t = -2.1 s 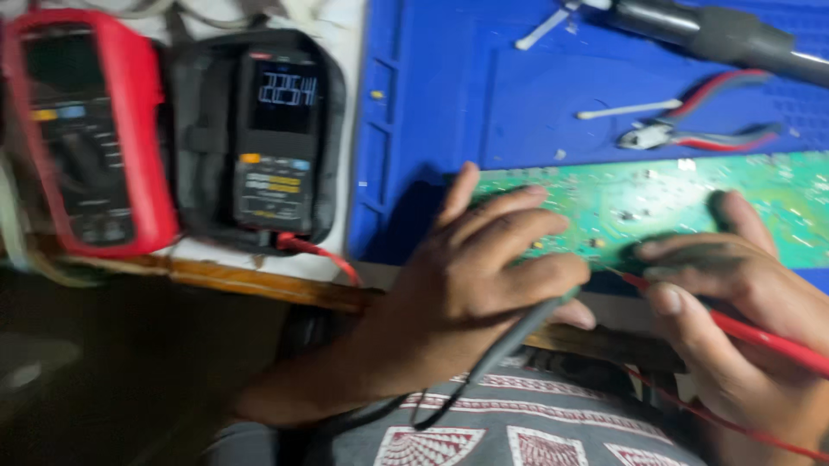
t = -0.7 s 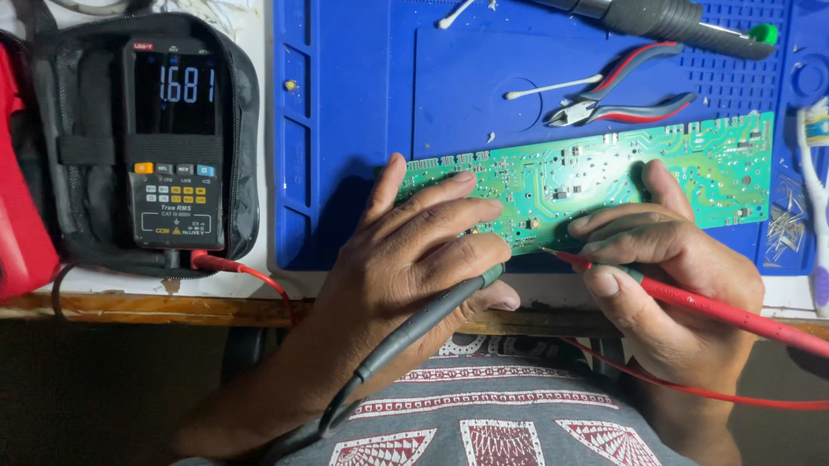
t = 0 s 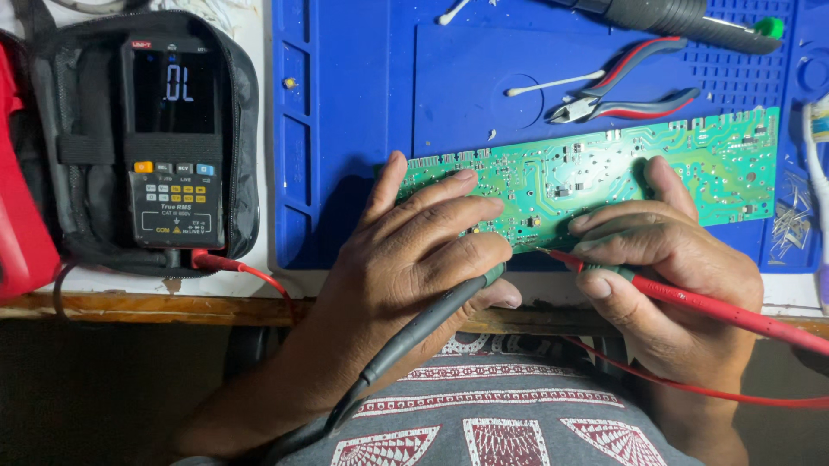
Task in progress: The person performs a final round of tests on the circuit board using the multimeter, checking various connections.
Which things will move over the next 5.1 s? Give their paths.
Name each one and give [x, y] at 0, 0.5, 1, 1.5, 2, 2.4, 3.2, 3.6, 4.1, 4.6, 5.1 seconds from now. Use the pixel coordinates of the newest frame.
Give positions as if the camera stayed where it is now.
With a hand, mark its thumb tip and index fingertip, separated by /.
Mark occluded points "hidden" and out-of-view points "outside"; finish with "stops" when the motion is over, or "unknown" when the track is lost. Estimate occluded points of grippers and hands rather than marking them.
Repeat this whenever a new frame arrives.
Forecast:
red multimeter probe: [706, 306] [692, 300] [652, 271] [660, 286] [709, 306] [709, 309] [711, 308] [706, 310] [709, 310] [652, 285] [675, 297]
black multimeter probe: [433, 315] [450, 326] [476, 303] [465, 314] [432, 314] [430, 316] [433, 315] [434, 317] [432, 313] [468, 305] [456, 306]
right hand: [587, 278]/[590, 265] [585, 275]/[590, 273] [607, 265]/[601, 248] [596, 270]/[601, 263] [587, 279]/[590, 272] [590, 281]/[591, 267] [590, 280]/[593, 270] [589, 279]/[590, 269] [589, 276]/[592, 277] [601, 277]/[602, 257] [599, 280]/[598, 274]

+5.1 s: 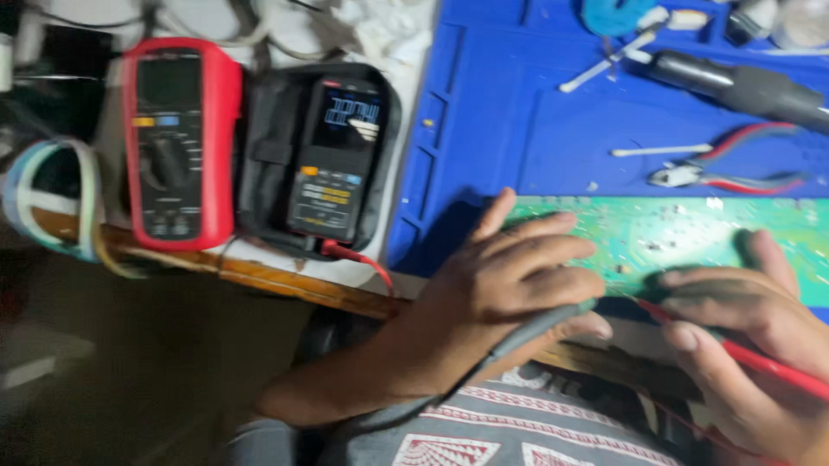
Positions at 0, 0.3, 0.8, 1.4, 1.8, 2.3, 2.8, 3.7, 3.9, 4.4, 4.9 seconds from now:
red multimeter probe: [758, 361] [796, 382] [795, 383] [766, 373] [738, 354] [740, 357] [798, 391] [800, 389] [798, 388] [744, 360] [741, 359]
black multimeter probe: [538, 325] [517, 330] [519, 328] [533, 327] [548, 320] [545, 324] [517, 330] [521, 337] [522, 341] [544, 339] [549, 337]

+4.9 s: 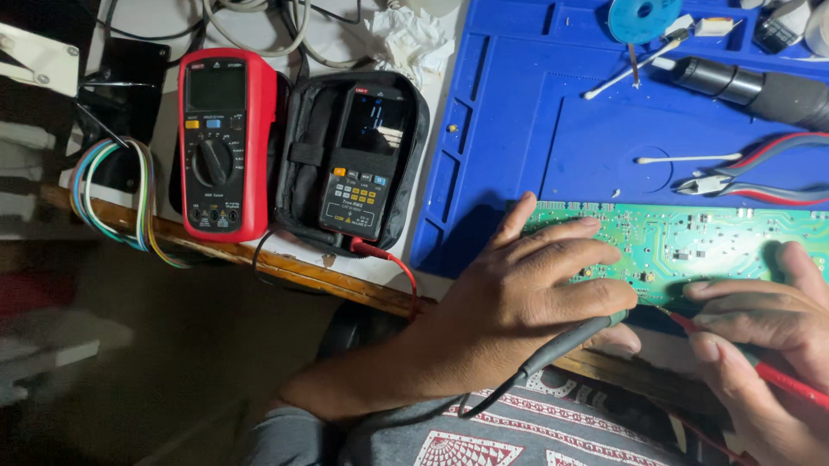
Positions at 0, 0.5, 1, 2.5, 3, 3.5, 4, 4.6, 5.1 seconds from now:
red multimeter probe: [771, 374] [770, 373] [777, 379] outside outside [773, 378] [796, 394] outside outside
black multimeter probe: [567, 340] [571, 340] [572, 344] [540, 350] [543, 348] [570, 344] [562, 337] [550, 293] outside
left hand: [626, 351]/[624, 310] [628, 350]/[625, 310] [631, 351]/[623, 312] [631, 346]/[623, 307] [637, 346]/[621, 307] [625, 351]/[627, 308] [631, 354]/[630, 308] [637, 334]/[637, 299] [643, 443]/[621, 438]
right hand: [705, 341]/[711, 335] [701, 339]/[711, 338] [700, 340]/[714, 339] [714, 338]/[712, 339] [711, 336]/[710, 340] [708, 340]/[715, 335] [706, 339]/[710, 340] [762, 352]/[753, 341] outside

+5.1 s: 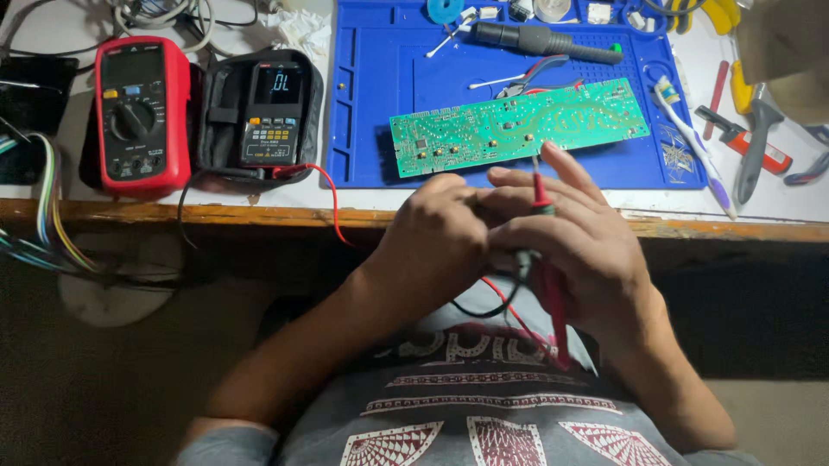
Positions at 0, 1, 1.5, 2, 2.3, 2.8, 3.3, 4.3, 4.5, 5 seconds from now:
red multimeter probe: [551, 272] [422, 193] [424, 228] [436, 216] [432, 211] [432, 211] [430, 214] [425, 211] stops
black multimeter probe: [521, 263] [647, 211] [640, 213] [604, 164] [596, 162] [594, 165] [590, 161] stops
left hand: [508, 230]/[495, 234] [453, 187]/[446, 196] [466, 211]/[463, 183] [483, 187]/[472, 164] [479, 189]/[468, 165] stops
right hand: [505, 247]/[500, 235] [645, 189]/[579, 178] [552, 206]/[557, 194] [521, 165]/[519, 161] [517, 171]/[531, 166] [515, 177]/[527, 169] [513, 176]/[524, 170] stops

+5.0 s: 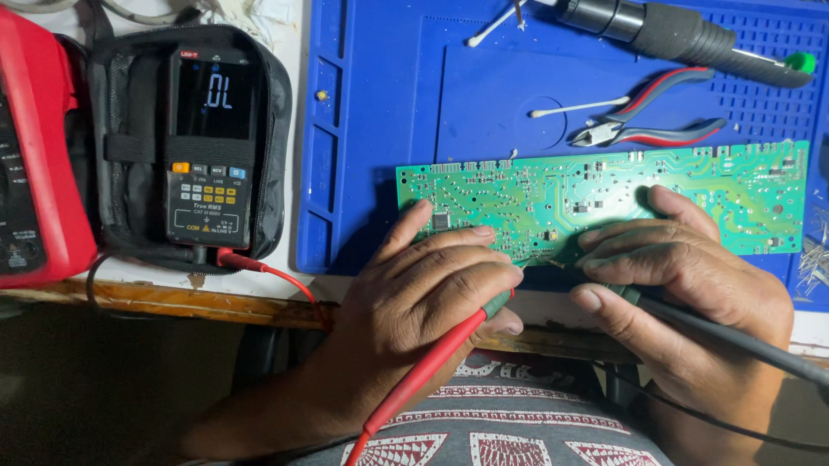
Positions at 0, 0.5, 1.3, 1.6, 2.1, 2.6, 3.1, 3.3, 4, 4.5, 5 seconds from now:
red multimeter probe: [440, 352] [442, 356] [441, 354] [441, 355] [442, 357] [442, 356] [444, 361] [466, 354] [448, 355] [445, 354] [462, 345]
black multimeter probe: [719, 333] [718, 333] [718, 334] [721, 335] [720, 335] [719, 333] [716, 332] [649, 297] [723, 340] [722, 338] [674, 305]
right hand: [577, 298]/[595, 289] [575, 297]/[595, 290] [577, 296]/[596, 291] [576, 298]/[597, 290] [575, 298]/[597, 291] [573, 296]/[598, 292] [579, 298]/[597, 290] [597, 301]/[606, 276] [582, 300]/[603, 295] [583, 300]/[605, 297] [591, 300]/[604, 281]

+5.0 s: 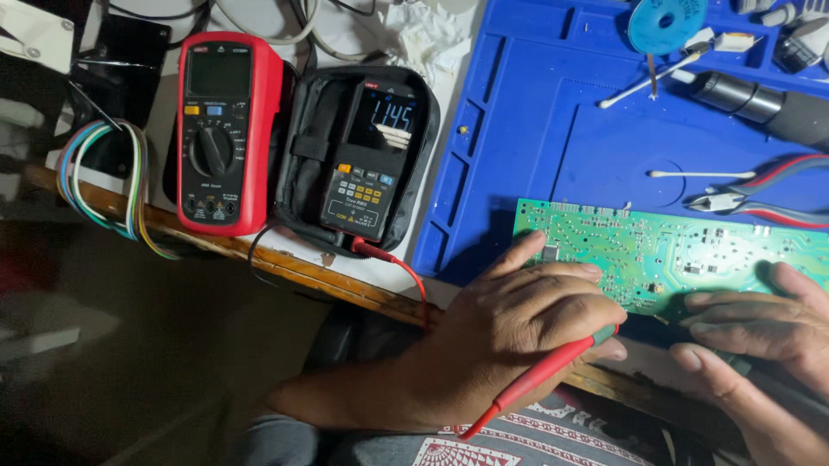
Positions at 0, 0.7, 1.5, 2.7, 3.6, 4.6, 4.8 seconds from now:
red multimeter probe: [551, 364] [539, 370] [541, 375] [560, 371] [538, 370] [539, 349] [536, 348]
black multimeter probe: [777, 382] [825, 417] outside [779, 376] outside outside outside
left hand: [617, 358]/[614, 321] [623, 357]/[620, 322] [626, 355]/[626, 321] [627, 365]/[623, 325] [623, 358]/[623, 321] [633, 349]/[627, 312] [631, 348]/[627, 310]
right hand: [680, 358]/[698, 342] [684, 357]/[702, 349] [692, 346]/[716, 347] [701, 353]/[716, 339] [689, 348]/[715, 352] stops

